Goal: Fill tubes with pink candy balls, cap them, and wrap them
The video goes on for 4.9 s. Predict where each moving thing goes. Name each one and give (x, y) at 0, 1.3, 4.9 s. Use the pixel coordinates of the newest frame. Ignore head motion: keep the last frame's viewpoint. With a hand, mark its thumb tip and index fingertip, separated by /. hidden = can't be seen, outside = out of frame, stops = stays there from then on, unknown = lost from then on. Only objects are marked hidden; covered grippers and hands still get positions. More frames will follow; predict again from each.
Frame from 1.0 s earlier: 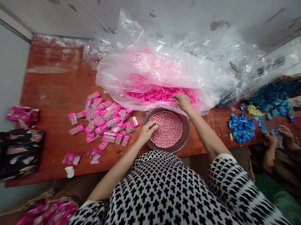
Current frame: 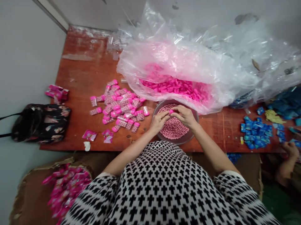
large clear plastic bag of pink caps: (173, 75) (173, 75) (204, 58)
clear plastic candy tube: (167, 115) (169, 121) (176, 111)
pink plastic cap: (171, 112) (173, 120) (180, 110)
left hand: (169, 116)/(172, 112) (173, 121)/(175, 119) unknown
right hand: (171, 114)/(170, 112) (178, 120)/(172, 121) (207, 70)/(208, 65)

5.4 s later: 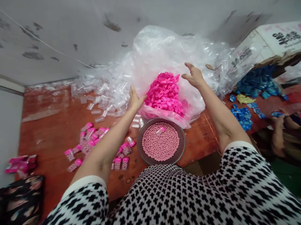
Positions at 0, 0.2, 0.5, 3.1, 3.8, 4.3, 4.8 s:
large clear plastic bag of pink caps: (165, 78) (163, 77) (163, 79) (163, 90) stops
clear plastic candy tube: hidden hidden hidden (159, 130) (157, 168) (155, 208) (166, 157)
right hand: (180, 75)/(182, 67) (180, 90)/(178, 86) (178, 110)/(177, 109) (159, 138)/(158, 134) unknown

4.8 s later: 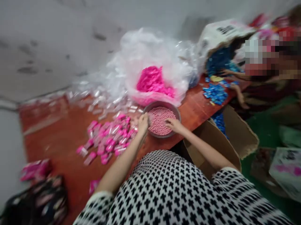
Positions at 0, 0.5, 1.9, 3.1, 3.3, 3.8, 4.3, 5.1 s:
clear plastic candy tube: (166, 122) (158, 125) (160, 121) (159, 110) (160, 112) (162, 113) (153, 114) (136, 117)
pink plastic cap: hidden hidden (172, 100) (159, 107) (161, 109) (164, 112) (154, 110) (138, 113)
right hand: (166, 125)/(164, 123) (160, 128)/(159, 129) (171, 102)/(169, 102) (163, 109)/(160, 108) (164, 112)/(163, 112) (166, 115)/(158, 110) (159, 120)/(154, 106) (154, 115)/(151, 104)

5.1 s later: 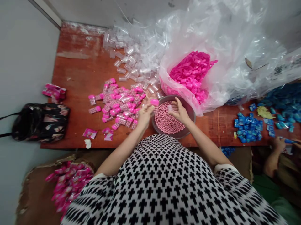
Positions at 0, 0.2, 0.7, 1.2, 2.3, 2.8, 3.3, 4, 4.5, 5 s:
clear plastic candy tube: (150, 105) (128, 100) hidden hidden hidden hidden hidden hidden hidden hidden
pink plastic cap: (155, 103) (132, 96) hidden hidden hidden hidden hidden hidden hidden hidden
clear plastic candy tube: (170, 109) (171, 108) (169, 111) (165, 118) (171, 120) (169, 119) (174, 114) (176, 117) stops
pink plastic cap: hidden hidden hidden hidden hidden (202, 94) (195, 101) (180, 117) stops
left hand: (154, 106)/(153, 104) (135, 101)/(132, 96) (165, 117)/(166, 112) (157, 118)/(158, 115) (169, 121)/(169, 118) (172, 118)/(172, 115) (178, 115)/(178, 112) (177, 119)/(179, 116) stops
right hand: (169, 112)/(173, 100) (171, 108)/(173, 106) (172, 112)/(172, 110) (167, 119)/(165, 120) (173, 125)/(172, 123) (202, 93)/(202, 94) unknown

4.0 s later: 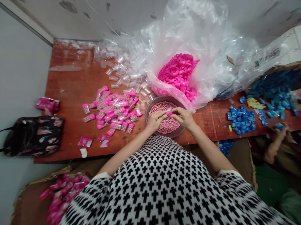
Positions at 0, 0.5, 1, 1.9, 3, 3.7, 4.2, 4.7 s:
clear plastic candy tube: (166, 114) (166, 114) (165, 115) (131, 114) (133, 116) hidden hidden hidden
pink plastic cap: (170, 113) (169, 113) (169, 114) (136, 112) (139, 113) hidden hidden hidden
clear plastic candy tube: hidden hidden hidden (169, 107) (163, 115) (165, 121) (159, 117) (160, 115)
left hand: (168, 116)/(169, 113) (167, 115)/(169, 112) (166, 116)/(168, 113) (135, 113)/(134, 109) (161, 117)/(161, 113) (165, 122)/(167, 121) (161, 115)/(161, 112) (163, 114)/(163, 111)
right hand: (171, 116)/(171, 114) (171, 117)/(172, 111) (172, 113)/(169, 112) (170, 109)/(167, 108) (164, 118)/(163, 111) (165, 125)/(165, 124) (191, 96)/(191, 98) (191, 98)/(191, 95)

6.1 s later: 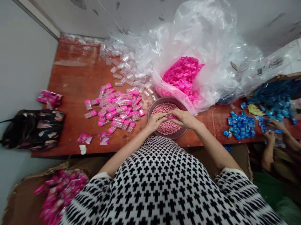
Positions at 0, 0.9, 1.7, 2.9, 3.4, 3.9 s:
clear plastic candy tube: (167, 116) (166, 115) (162, 114) (132, 112) hidden hidden
pink plastic cap: (171, 116) (170, 114) (169, 112) (137, 109) hidden hidden
clear plastic candy tube: hidden hidden hidden (149, 92) (151, 105) (165, 119)
left hand: (167, 118)/(170, 115) (166, 117)/(169, 115) (164, 115)/(164, 110) (134, 114)/(135, 111) (150, 109)/(151, 106) (151, 119)/(152, 116)
right hand: (171, 120)/(167, 114) (169, 118)/(168, 113) (176, 115)/(175, 111) (150, 96)/(150, 97) (153, 107)/(151, 101) (168, 120)/(165, 121)

